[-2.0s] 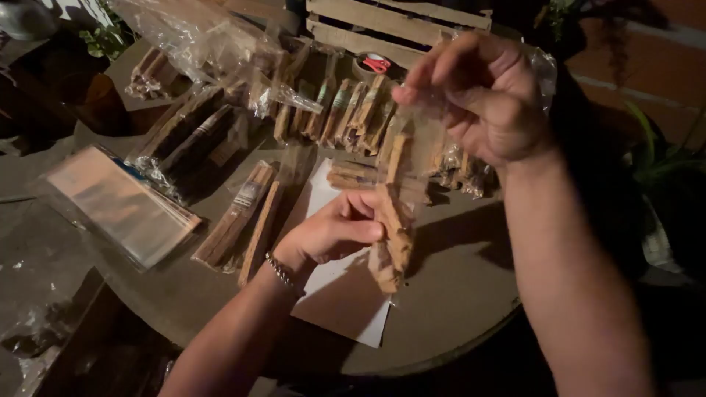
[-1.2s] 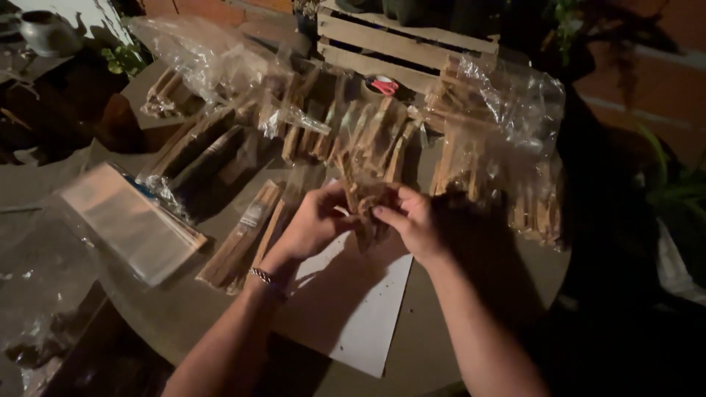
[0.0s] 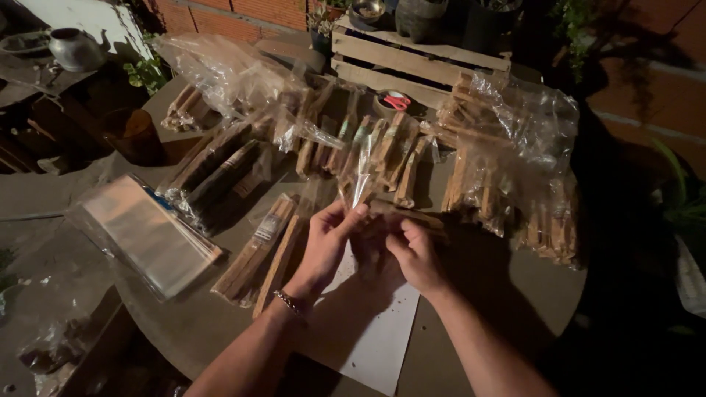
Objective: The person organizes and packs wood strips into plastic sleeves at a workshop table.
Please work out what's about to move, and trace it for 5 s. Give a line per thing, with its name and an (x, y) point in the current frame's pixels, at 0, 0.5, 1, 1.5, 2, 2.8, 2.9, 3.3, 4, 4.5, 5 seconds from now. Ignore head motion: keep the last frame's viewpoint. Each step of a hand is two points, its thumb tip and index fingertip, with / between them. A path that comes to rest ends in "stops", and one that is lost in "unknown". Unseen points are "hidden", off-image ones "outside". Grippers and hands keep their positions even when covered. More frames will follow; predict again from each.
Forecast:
clear plastic sleeve of wood strips: (365, 221) (372, 236) (376, 243) (376, 243) (376, 242) (375, 244) (374, 245) (371, 245) (365, 242) (351, 229) (357, 237)
left hand: (368, 205)/(360, 224) (373, 216)/(369, 225) (369, 212)/(365, 218) (380, 231)/(377, 214) (383, 234)/(380, 228) (378, 229)/(370, 208) (374, 226)/(365, 210) (363, 215)/(355, 207) (356, 209)/(350, 192) (337, 197)/(333, 181) (345, 204)/(340, 182)
right hand: (381, 232)/(373, 227) (375, 226)/(374, 230) (374, 226)/(378, 231) (379, 226)/(381, 235) (378, 227)/(386, 238) (377, 233)/(378, 232) (379, 236)/(378, 226) (375, 231)/(376, 233) (375, 232)/(379, 229) (363, 243)/(362, 232) (353, 253)/(357, 236)

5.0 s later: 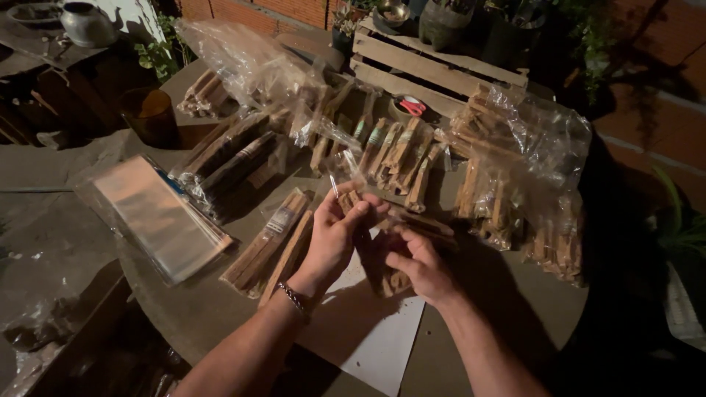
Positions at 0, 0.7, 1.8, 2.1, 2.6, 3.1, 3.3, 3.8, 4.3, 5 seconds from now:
clear plastic sleeve of wood strips: (374, 237) (376, 242) (379, 230) (375, 220) (379, 224) (373, 223) (376, 221) stops
left hand: (365, 203)/(361, 181) (361, 201)/(353, 182) (395, 233)/(390, 224) (387, 220)/(387, 221) (404, 238)/(398, 232) (400, 242)/(393, 228) (398, 234)/(392, 228) (398, 230)/(394, 224) (400, 226)/(397, 220) (395, 221)/(390, 213)
right hand: (369, 252)/(373, 235) (380, 256)/(377, 238) (393, 233)/(393, 226) (391, 238)/(390, 233) (398, 222)/(399, 236) (402, 225)/(404, 232) (402, 225)/(405, 231) (394, 230)/(398, 226) (392, 227)/(399, 223) (409, 221)/(407, 220)

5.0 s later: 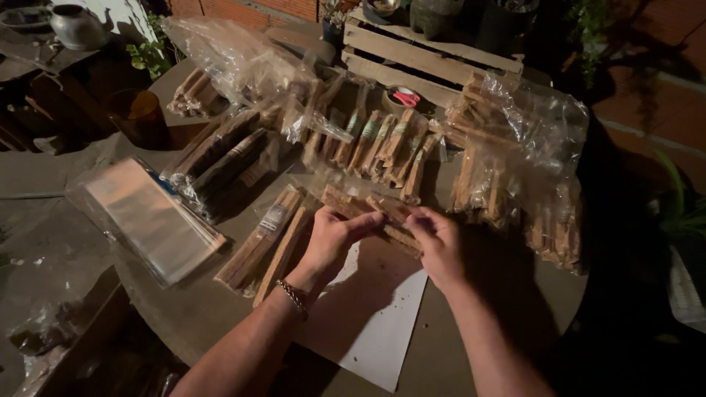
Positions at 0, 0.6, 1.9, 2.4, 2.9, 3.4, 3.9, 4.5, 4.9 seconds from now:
clear plastic sleeve of wood strips: (371, 215) (365, 210) (380, 221) (387, 211) (380, 229) (377, 238) (372, 231) (369, 281) (362, 288)
left hand: (386, 216)/(381, 209) (371, 205)/(366, 203) (377, 168)/(387, 170) (418, 132)/(426, 135) (401, 184)/(417, 170) (372, 252)/(399, 188) (379, 175)/(380, 177) (397, 228)/(393, 235) (367, 234)/(367, 230)
right hand: (401, 216)/(399, 215) (397, 218)/(400, 225) (386, 236)/(382, 234) (390, 227)/(376, 230) (382, 238)/(381, 237) (379, 242)/(381, 239) (382, 258)/(380, 252) (415, 220)/(402, 220) (392, 228)/(384, 216)

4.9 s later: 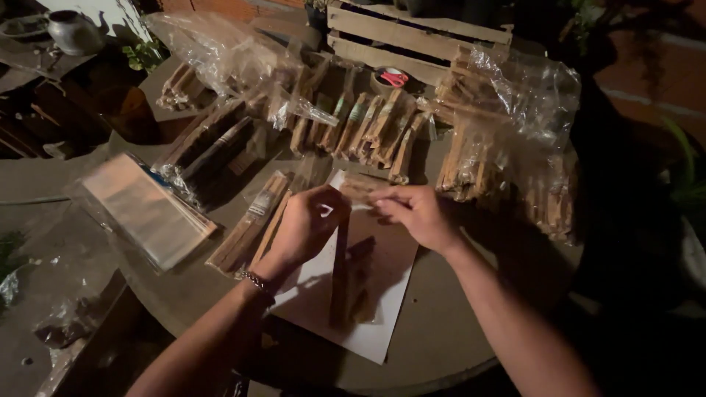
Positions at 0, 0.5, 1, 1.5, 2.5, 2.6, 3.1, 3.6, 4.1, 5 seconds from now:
clear plastic sleeve of wood strips: (356, 268) (344, 260) stops
small wood piece: hidden hidden hidden hidden hidden hidden (452, 37) (449, 41) (454, 47) (379, 241)
left hand: (350, 211)/(351, 207) (352, 156)/(345, 139) (404, 69)/(403, 81) (445, 18)/(439, 38) (441, 51)/(449, 48) (439, 40)/(449, 45) (449, 35)/(449, 37) (452, 48)/(454, 48) (460, 50)/(461, 60) (387, 241)/(366, 261)
right hand: (374, 204)/(367, 193) (413, 180)/(439, 210) (395, 216)/(389, 213) (403, 198)/(419, 208) (407, 191)/(417, 198) (407, 190)/(421, 199) (409, 189)/(421, 199) (411, 185)/(424, 199) (421, 179)/(426, 168) (405, 268)/(399, 262)

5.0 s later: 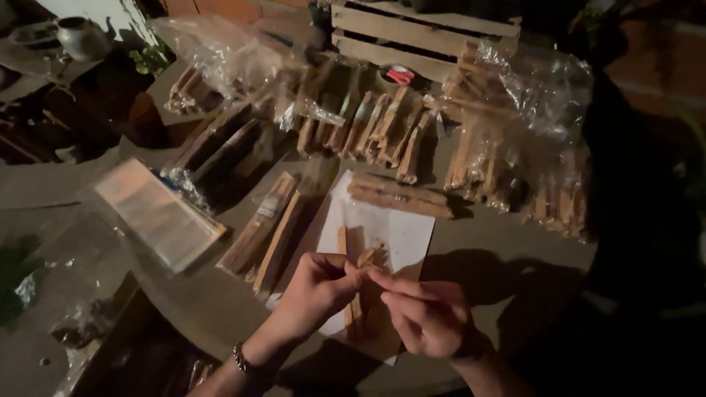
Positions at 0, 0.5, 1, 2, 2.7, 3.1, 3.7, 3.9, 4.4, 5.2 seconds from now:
small wood piece: (363, 271) (366, 325) (363, 346) (361, 281) (370, 241) (384, 251) (395, 246) (376, 256) (365, 325) (327, 238)
left hand: (372, 269)/(351, 294) (371, 341)/(371, 351) (365, 364)/(353, 386) (359, 291)/(343, 315) (363, 242)/(367, 254) (380, 255)/(377, 264) (385, 242)/(380, 251) (354, 244)/(358, 240) outside/(397, 380) (320, 246)/(317, 250)
right hand: (393, 301)/(384, 296) (378, 329)/(378, 317) (370, 354)/(368, 342) (377, 265)/(364, 269) (389, 251)/(374, 233) (384, 261)/(373, 254) (405, 249)/(393, 248) (409, 259)/(404, 269) (401, 309)/(392, 313) (375, 277)/(373, 253)

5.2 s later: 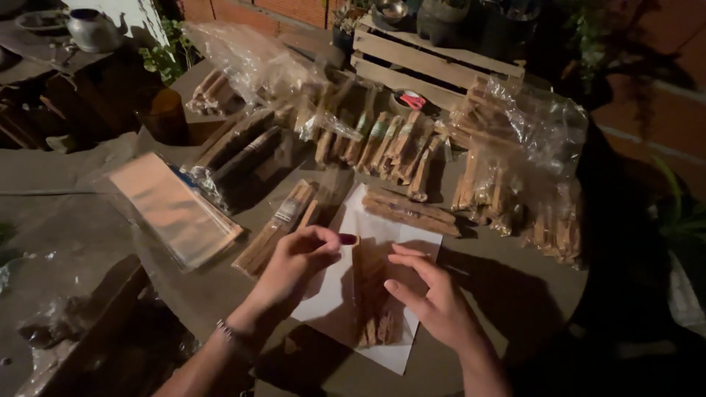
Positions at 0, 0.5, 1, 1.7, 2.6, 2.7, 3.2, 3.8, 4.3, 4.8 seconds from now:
clear plastic sleeve of wood strips: (378, 296) (386, 287) (436, 254) (482, 287) (492, 301) (509, 304) (468, 302) (475, 305) (520, 314) (524, 331)
small wood piece: (346, 239) (353, 219) (386, 208) (427, 246) (427, 280) (426, 258) hidden hidden hidden hidden
left hand: (338, 246)/(336, 249) (350, 218)/(352, 220) (375, 219)/(373, 217) (416, 248)/(414, 255) (426, 284)/(441, 288) (420, 270)/(430, 265) (460, 202)/(474, 152) (465, 188)/(493, 137) (459, 167)/(430, 136) (471, 224)/(459, 236)
right hand: (387, 283)/(384, 261) (399, 284)/(392, 263) (394, 295)/(405, 243) (455, 262)/(435, 240) (497, 239)/(464, 218) (497, 231)/(462, 215) (480, 220)/(440, 202) (474, 215)/(442, 213) (492, 238)/(456, 219) (477, 238)/(437, 223)

